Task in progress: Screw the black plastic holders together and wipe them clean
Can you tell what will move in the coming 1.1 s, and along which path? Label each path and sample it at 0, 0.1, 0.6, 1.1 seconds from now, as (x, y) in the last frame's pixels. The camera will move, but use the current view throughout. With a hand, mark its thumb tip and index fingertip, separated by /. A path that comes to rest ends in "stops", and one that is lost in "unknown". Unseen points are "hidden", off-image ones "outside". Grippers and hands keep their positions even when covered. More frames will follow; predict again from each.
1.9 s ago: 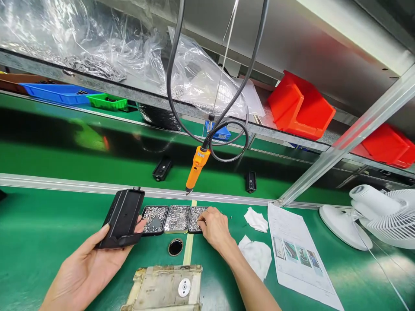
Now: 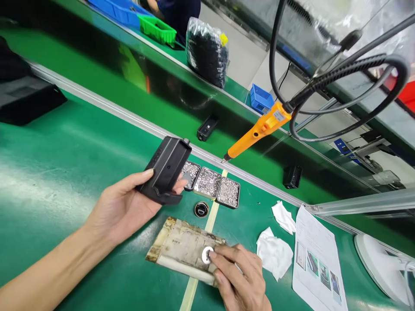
black plastic holder: (166, 170) (167, 171) (206, 209) (219, 257)
left hand: (155, 171)/(172, 164) (153, 172)/(169, 164) (195, 223)/(201, 202) (203, 267)/(211, 222)
right hand: (221, 269)/(212, 256) (230, 262)/(219, 253) (202, 281)/(182, 252) (244, 285)/(258, 242)

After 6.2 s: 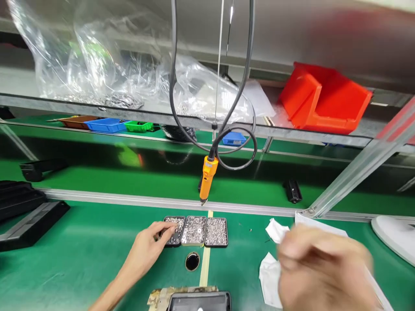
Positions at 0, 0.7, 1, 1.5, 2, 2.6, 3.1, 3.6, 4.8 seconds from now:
black plastic holder: (200, 302) (200, 302) (200, 302) (200, 302) (200, 302) (200, 302) (200, 302) (192, 307) (200, 310)
orange electric screwdriver: (207, 178) (207, 196) (200, 209) (184, 216) (183, 223) (185, 225) (199, 224) (202, 207) (208, 211)
left hand: (174, 226)/(176, 227) (175, 247)/(181, 243) (185, 267)/(183, 269) (186, 270)/(186, 266) (185, 269)/(187, 266) (183, 269)/(189, 274) (179, 270)/(189, 258) outside/(183, 285) outside/(188, 285)
right hand: (346, 275)/(310, 260) (209, 200)/(212, 184) (214, 200)/(213, 205) (200, 213)/(196, 225) (195, 221)/(192, 231) (186, 226)/(186, 232) (190, 223)/(188, 233) (191, 208)/(193, 216) (194, 211)/(195, 220)

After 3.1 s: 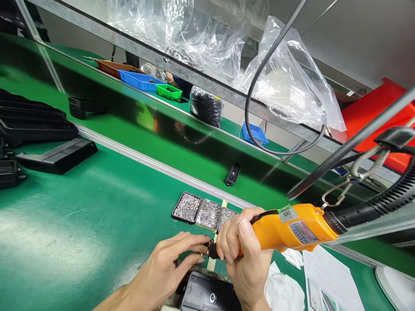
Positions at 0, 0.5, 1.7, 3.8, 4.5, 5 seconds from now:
black plastic holder: (211, 295) (213, 294) (215, 298) hidden (190, 239) (185, 241)
orange electric screwdriver: (279, 230) (254, 204) (260, 211) (267, 213) (238, 156) (238, 156)
larger white wiping cloth: (285, 290) (285, 290) (285, 290) (285, 290) (276, 286) (204, 255)
left hand: (200, 252)/(212, 244) outside/(210, 271) (209, 310)/(212, 271) unknown
right hand: (243, 217)/(240, 227) (233, 198)/(233, 207) (239, 203)/(238, 213) (258, 215)/(259, 206) (272, 267)/(266, 269) (204, 255)/(192, 247)

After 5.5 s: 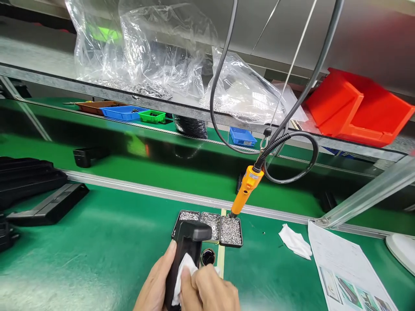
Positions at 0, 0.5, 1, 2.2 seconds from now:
larger white wiping cloth: (186, 276) (185, 272) (189, 267) (181, 289)
right hand: (206, 261)/(202, 284) (195, 276)/(183, 268) (196, 273)/(186, 265) (191, 281)/(183, 271)

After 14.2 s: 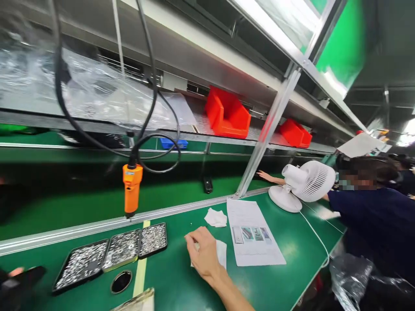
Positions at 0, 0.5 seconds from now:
right hand: (190, 234)/(185, 237) (150, 244)/(155, 243)

